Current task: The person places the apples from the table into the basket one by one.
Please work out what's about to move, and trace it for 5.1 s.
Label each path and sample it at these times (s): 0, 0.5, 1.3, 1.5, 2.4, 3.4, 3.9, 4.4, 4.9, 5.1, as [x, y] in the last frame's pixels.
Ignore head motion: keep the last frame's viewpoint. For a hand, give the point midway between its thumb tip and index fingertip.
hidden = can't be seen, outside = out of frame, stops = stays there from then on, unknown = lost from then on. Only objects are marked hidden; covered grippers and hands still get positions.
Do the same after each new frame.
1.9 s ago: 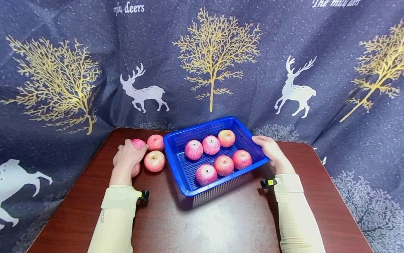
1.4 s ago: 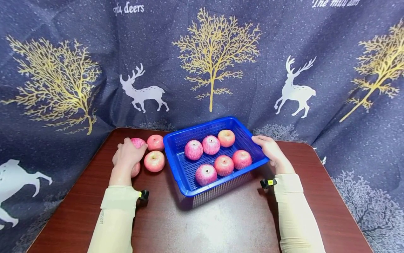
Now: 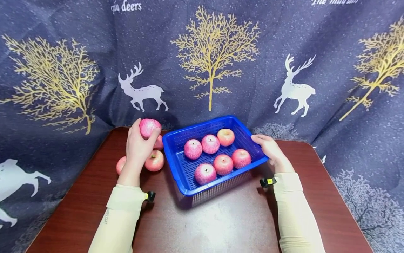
pinkish-red striped apple: [150, 129] [161, 129] [192, 125] [203, 126] [219, 133] [240, 140] stops
left hand: [147, 123] [159, 124] [192, 122] [203, 123] [222, 133] [240, 141] [240, 138] stops

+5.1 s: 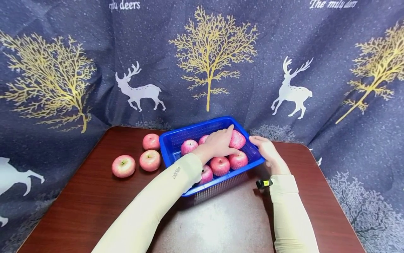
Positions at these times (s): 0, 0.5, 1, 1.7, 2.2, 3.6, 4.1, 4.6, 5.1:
left hand: [236, 137] [232, 131] [224, 108] [199, 106] [184, 110] [140, 126] [133, 137] [136, 147] [136, 156]

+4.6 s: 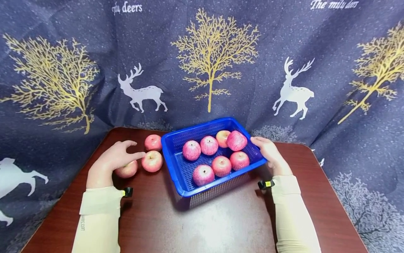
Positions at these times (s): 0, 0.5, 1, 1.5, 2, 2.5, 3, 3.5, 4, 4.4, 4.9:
red apple with pale green top: [126, 167] [126, 167] [126, 167] [127, 166] [127, 166] [126, 166] [125, 162] [124, 156] [126, 146] [130, 139] [136, 133]
left hand: [138, 148] [138, 157] [137, 166] [135, 166] [133, 168] [132, 168] [131, 163] [129, 156] [130, 143] [132, 134] [138, 127]

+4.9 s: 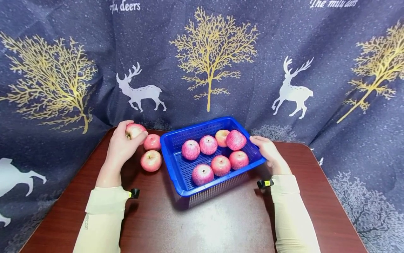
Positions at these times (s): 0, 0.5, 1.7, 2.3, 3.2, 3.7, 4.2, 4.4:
red apple with pale green top: [135, 133] [144, 131] [177, 126] [191, 125] [210, 130] [218, 137] [219, 143] [220, 145]
left hand: [136, 127] [144, 125] [180, 122] [196, 124] [216, 132] [223, 140] [227, 143] [228, 144]

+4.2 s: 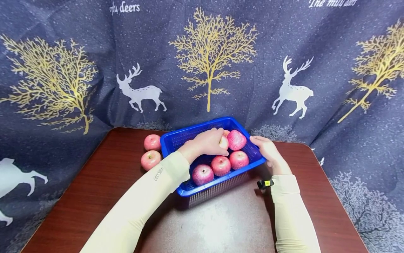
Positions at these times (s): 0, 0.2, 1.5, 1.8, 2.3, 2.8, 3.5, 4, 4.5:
left hand: [227, 143] [228, 144] [229, 146] [228, 143] [230, 134] [219, 121] [199, 114] [182, 120] [169, 127]

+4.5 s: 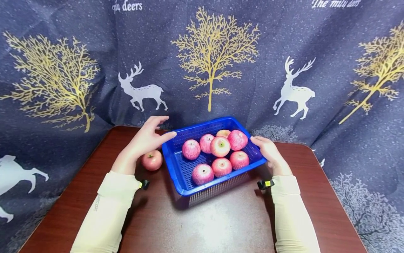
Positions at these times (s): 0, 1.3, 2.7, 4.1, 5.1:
red and yellow apple: [152, 160] [152, 160] [153, 159] [151, 154] [147, 136]
left hand: [170, 126] [152, 144] [159, 158] [156, 154] [148, 133]

